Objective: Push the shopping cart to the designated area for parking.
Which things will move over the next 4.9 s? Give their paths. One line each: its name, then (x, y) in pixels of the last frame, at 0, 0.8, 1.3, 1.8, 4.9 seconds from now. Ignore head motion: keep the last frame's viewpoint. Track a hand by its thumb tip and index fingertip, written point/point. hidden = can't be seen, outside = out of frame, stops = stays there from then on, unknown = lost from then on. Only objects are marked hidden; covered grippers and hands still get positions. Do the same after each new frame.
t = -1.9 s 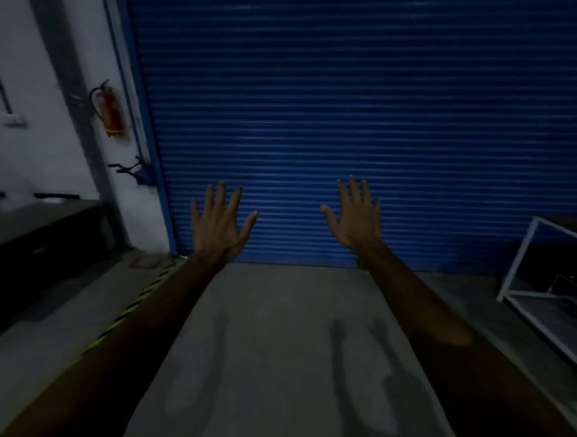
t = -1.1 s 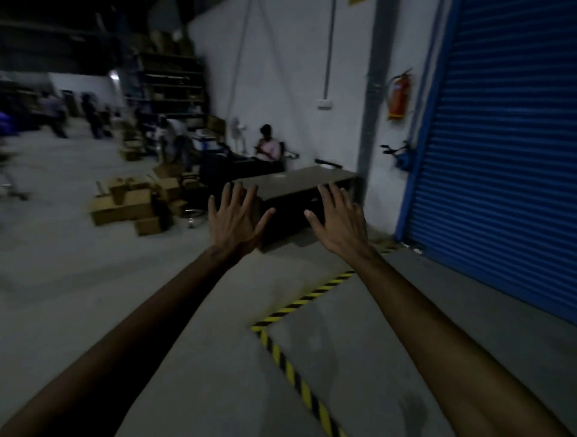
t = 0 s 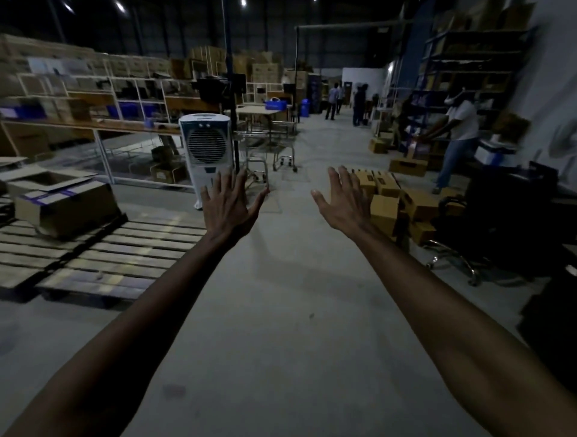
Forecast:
shopping cart with white tape on handle: (252, 157) (252, 157) (252, 157) (252, 157) (273, 129)
left hand: (263, 190)/(242, 173) (282, 142)/(273, 138) (277, 134)/(270, 131) (272, 130)/(267, 127) (259, 133)/(259, 134)
right hand: (314, 190)/(332, 170) (305, 145)/(311, 140) (292, 137)/(296, 133) (285, 133)/(288, 129) (274, 136)/(275, 138)

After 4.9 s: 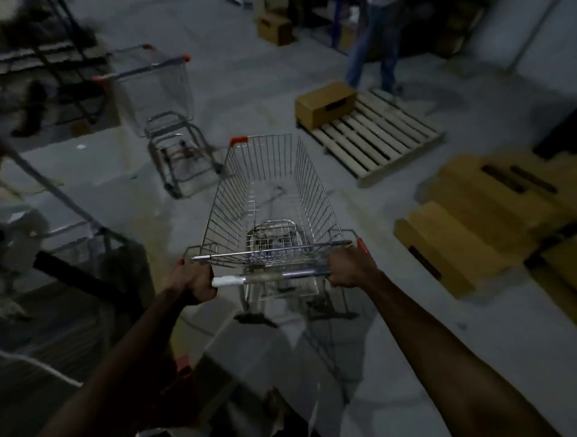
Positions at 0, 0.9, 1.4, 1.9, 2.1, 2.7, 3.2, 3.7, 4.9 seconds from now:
shopping cart with white tape on handle: (270, 216) outside outside outside outside hidden hidden hidden hidden
left hand: (213, 282)/(206, 276) (436, 328)/(428, 316) outside outside outside unknown
right hand: (332, 276)/(337, 272) outside outside outside outside unknown

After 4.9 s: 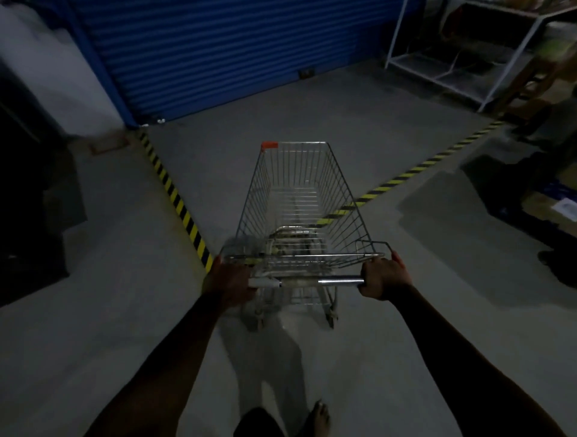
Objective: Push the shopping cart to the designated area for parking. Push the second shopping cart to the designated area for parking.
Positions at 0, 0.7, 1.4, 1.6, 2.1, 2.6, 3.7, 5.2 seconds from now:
shopping cart with white tape on handle: (296, 218) (245, 128) (233, 89) (232, 88) (230, 89) (234, 85) (272, 167) hidden
left hand: (249, 288)/(237, 288) (231, 176)/(223, 178) (221, 145)/(213, 147) (222, 142)/(213, 145) (221, 138)/(214, 140) (239, 138)/(219, 130) (201, 432)/outside unknown
right hand: (361, 285)/(370, 279) (303, 156)/(307, 154) (275, 114)/(280, 119) (276, 116)/(279, 117) (274, 116)/(275, 115) (272, 118)/(272, 118) (178, 340)/(160, 328) unknown

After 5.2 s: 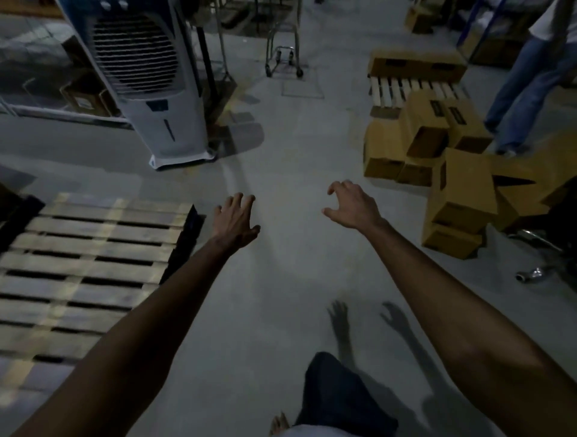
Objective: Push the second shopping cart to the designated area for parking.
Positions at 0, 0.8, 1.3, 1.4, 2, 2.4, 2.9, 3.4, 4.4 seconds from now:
shopping cart with chrome handle and orange corners: (283, 23) (283, 23) (283, 23) (283, 23) (283, 23) (283, 23) outside outside outside
left hand: (258, 229)/(251, 201) (255, 67)/(251, 55) (255, 25)/(253, 16) (257, 19)/(255, 11) outside outside outside outside outside
right hand: (323, 210)/(331, 195) (283, 61)/(288, 58) (274, 21)/(278, 19) (276, 17)/(280, 15) outside outside outside outside outside

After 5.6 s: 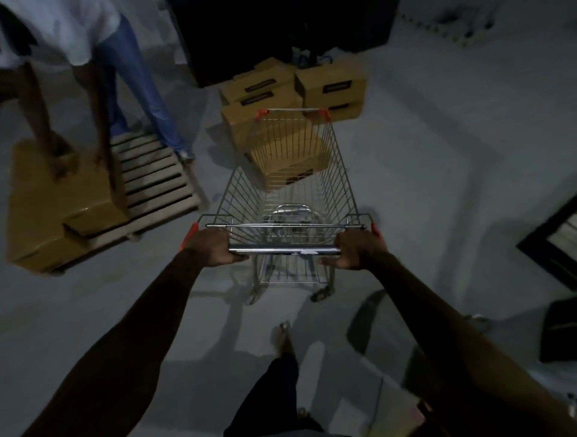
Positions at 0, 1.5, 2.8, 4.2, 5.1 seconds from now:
shopping cart with chrome handle and orange corners: (290, 189) (499, 67) outside outside outside
left hand: (252, 257)/(234, 244) (473, 69)/(460, 68) outside outside outside
right hand: (317, 259)/(346, 255) (536, 83)/(543, 88) outside outside outside

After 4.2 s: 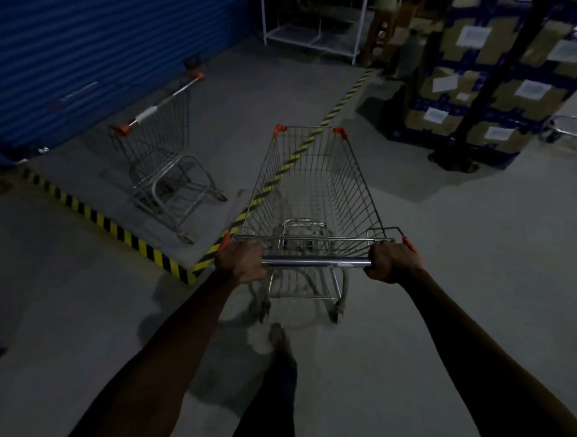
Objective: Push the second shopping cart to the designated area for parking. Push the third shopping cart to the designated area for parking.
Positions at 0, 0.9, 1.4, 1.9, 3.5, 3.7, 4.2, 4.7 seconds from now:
shopping cart with chrome handle and orange corners: (308, 205) (296, 95) (263, 76) (232, 69) (199, 79) stops
left hand: (262, 267)/(251, 261) (289, 92)/(282, 92) (270, 75)/(261, 78) (246, 62)/(238, 67) (225, 65)/(217, 70) (223, 63)/(216, 67) (243, 57)/(227, 51) (282, 86)/(268, 84)
right hand: (365, 265)/(376, 264) (343, 99)/(345, 100) (310, 65)/(312, 65) (279, 49)/(281, 48) (249, 49)/(249, 50) (251, 45)/(251, 48) (253, 47)/(240, 41) (274, 73)/(256, 67)

